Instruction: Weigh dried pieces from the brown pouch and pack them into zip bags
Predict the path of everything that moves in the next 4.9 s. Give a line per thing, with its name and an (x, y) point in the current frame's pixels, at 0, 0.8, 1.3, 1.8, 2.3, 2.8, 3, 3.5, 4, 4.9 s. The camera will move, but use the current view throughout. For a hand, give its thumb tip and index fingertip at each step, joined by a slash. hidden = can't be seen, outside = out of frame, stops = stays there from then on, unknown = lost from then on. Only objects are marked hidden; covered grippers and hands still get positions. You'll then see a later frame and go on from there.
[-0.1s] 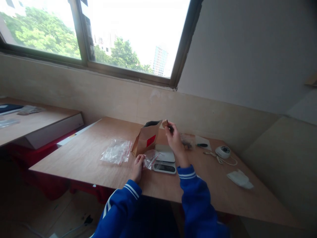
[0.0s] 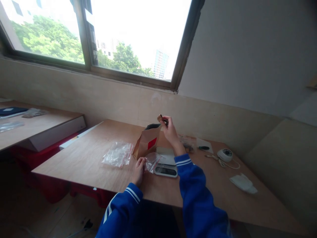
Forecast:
clear zip bag with red seal: (151, 163) (151, 162) (153, 162) (154, 164) (158, 166) (157, 165) (159, 184) (158, 188) (159, 189) (136, 177)
left hand: (146, 158)/(146, 161) (147, 158)/(146, 161) (147, 158)/(146, 161) (146, 161)/(146, 162) (147, 160)/(151, 159) (150, 156)/(148, 156) (157, 164)/(155, 165) (154, 163)/(151, 166) (151, 164)/(149, 167) (132, 169)/(129, 169)
right hand: (161, 121)/(161, 119) (155, 121)/(156, 115) (168, 127)/(164, 126) (153, 169)/(159, 168) (160, 178)/(162, 174) (167, 174)/(168, 166) (171, 172)/(168, 167) (166, 174)/(164, 173) (170, 172)/(165, 173) (182, 173)/(175, 171)

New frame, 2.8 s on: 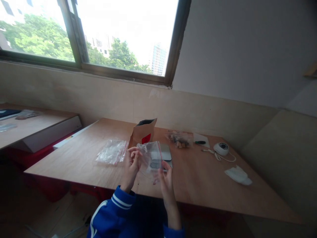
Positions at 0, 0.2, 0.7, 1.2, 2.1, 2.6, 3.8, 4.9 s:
clear zip bag with red seal: (150, 161) (151, 180) (151, 183) (152, 185) (128, 174) (112, 155) stops
clear zip bag with red seal: hidden hidden hidden (180, 141) (180, 141) (180, 141) (159, 172) (137, 164)
left hand: (141, 152)/(139, 152) (148, 160)/(147, 161) (146, 159)/(144, 162) (143, 160)/(142, 163) (123, 165)/(122, 166) (110, 151)/(100, 143) (152, 173)/(151, 163) (143, 172)/(143, 177)
right hand: (160, 169)/(162, 162) (163, 168)/(161, 163) (158, 169)/(157, 169) (163, 167)/(158, 169) (175, 168)/(169, 166) (179, 160)/(177, 159) (171, 166)/(171, 161) (142, 173)/(140, 174)

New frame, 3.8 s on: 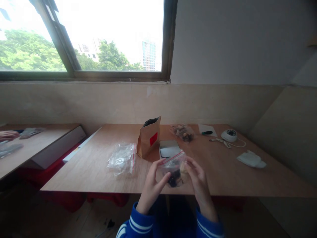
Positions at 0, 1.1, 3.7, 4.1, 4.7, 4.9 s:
clear zip bag with red seal: (173, 169) (150, 165) hidden (155, 157) (155, 154) (152, 154)
pale tan dried pieces: (183, 168) hidden (164, 136) (150, 120) hidden hidden
left hand: (168, 173)/(164, 162) (158, 173)/(159, 178) unknown
right hand: (186, 162)/(184, 157) (158, 174)/(156, 175) (164, 139)/(164, 130) (152, 120)/(147, 116) (163, 151)/(158, 153) (154, 159)/(149, 155)

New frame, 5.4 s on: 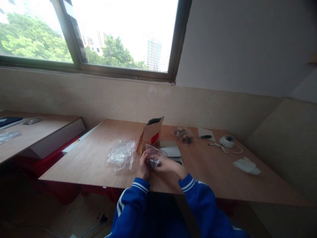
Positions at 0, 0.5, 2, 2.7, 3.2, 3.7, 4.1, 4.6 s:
clear zip bag with red seal: (155, 157) (157, 148) (153, 150) (153, 147) (151, 148) (151, 147) (152, 147) (154, 149)
dark brown dried pieces: (156, 163) (150, 155) (164, 155) (162, 140) (154, 119) hidden hidden hidden
right hand: (156, 168)/(147, 158) (153, 161)/(150, 151) (164, 160)/(158, 152) (160, 139)/(160, 133) (152, 120)/(150, 117) (161, 148)/(156, 148) (159, 153)/(154, 152) (152, 153)/(149, 146)

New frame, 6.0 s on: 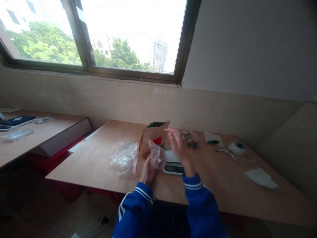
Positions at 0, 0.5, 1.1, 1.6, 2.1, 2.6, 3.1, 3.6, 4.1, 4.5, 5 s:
clear zip bag with red seal: (157, 155) (172, 162) (160, 172) (166, 167) (158, 167) (127, 155) (126, 152) (126, 149) stops
clear zip bag with red seal: hidden (192, 142) (192, 142) (192, 142) (192, 142) (192, 142) (191, 141) (199, 165) (167, 179) (163, 174) (164, 178)
left hand: (153, 155)/(155, 151) (162, 165)/(161, 166) (153, 157)/(154, 161) (155, 173)/(155, 176) (147, 174)/(148, 173) (120, 158)/(117, 159) (127, 167)/(129, 159) (153, 166)/(154, 156) (165, 171)/(164, 168) (162, 170)/(160, 173) (165, 176)/(160, 185)
right hand: (169, 134)/(163, 131) (178, 151)/(176, 149) (173, 153)/(165, 157) (181, 152)/(172, 154) (161, 173)/(163, 164) (185, 152)/(183, 153) (192, 149)/(190, 147) (208, 159)/(208, 158) (176, 172)/(177, 170) (163, 176)/(160, 176) (162, 178)/(161, 181)

